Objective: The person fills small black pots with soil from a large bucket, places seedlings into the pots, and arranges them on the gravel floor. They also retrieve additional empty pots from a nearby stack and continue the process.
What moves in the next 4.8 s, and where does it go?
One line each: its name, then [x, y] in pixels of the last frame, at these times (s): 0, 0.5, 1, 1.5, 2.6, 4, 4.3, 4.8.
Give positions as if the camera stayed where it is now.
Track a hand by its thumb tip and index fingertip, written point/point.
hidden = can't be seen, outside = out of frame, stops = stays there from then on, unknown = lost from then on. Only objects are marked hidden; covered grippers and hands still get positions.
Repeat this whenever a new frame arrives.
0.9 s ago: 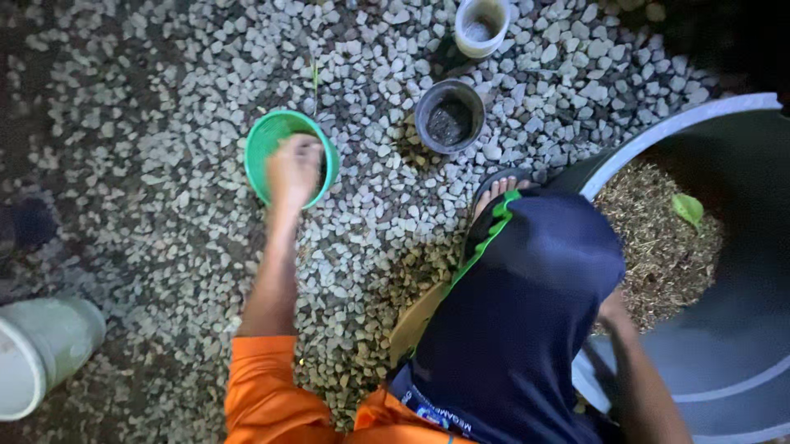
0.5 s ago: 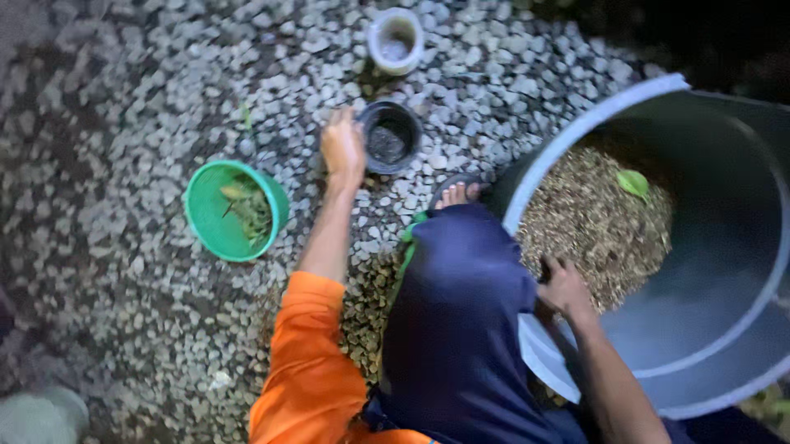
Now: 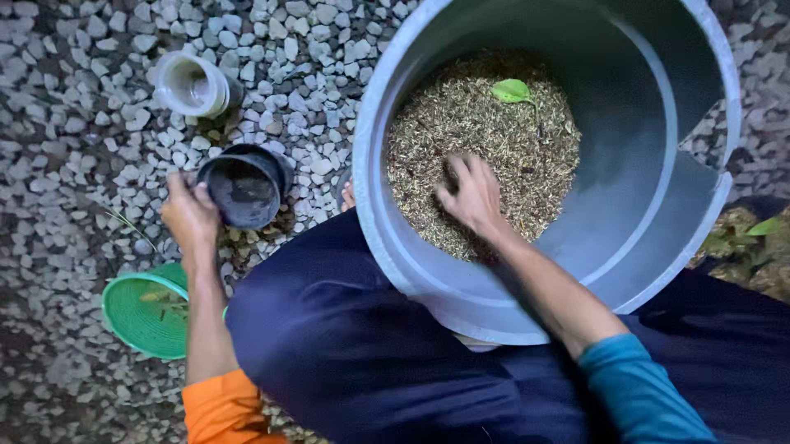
small black plastic pot: [241, 190] [114, 123] [501, 166] [476, 137] [470, 165] [441, 157] [430, 162] [458, 157]
left hand: [198, 184]/[188, 179] [46, 186]/[37, 179] [401, 123]/[388, 118] [412, 124]/[401, 118] [427, 153]/[433, 127] [403, 152]/[408, 132] [399, 152]/[406, 133] [430, 77]/[418, 58]
right hand: [437, 186]/[453, 152] [428, 243]/[410, 212] [464, 227]/[481, 192] [419, 244]/[395, 201] [534, 151]/[532, 140] [490, 147]/[502, 133] [478, 156]/[481, 139] [468, 202]/[468, 194]

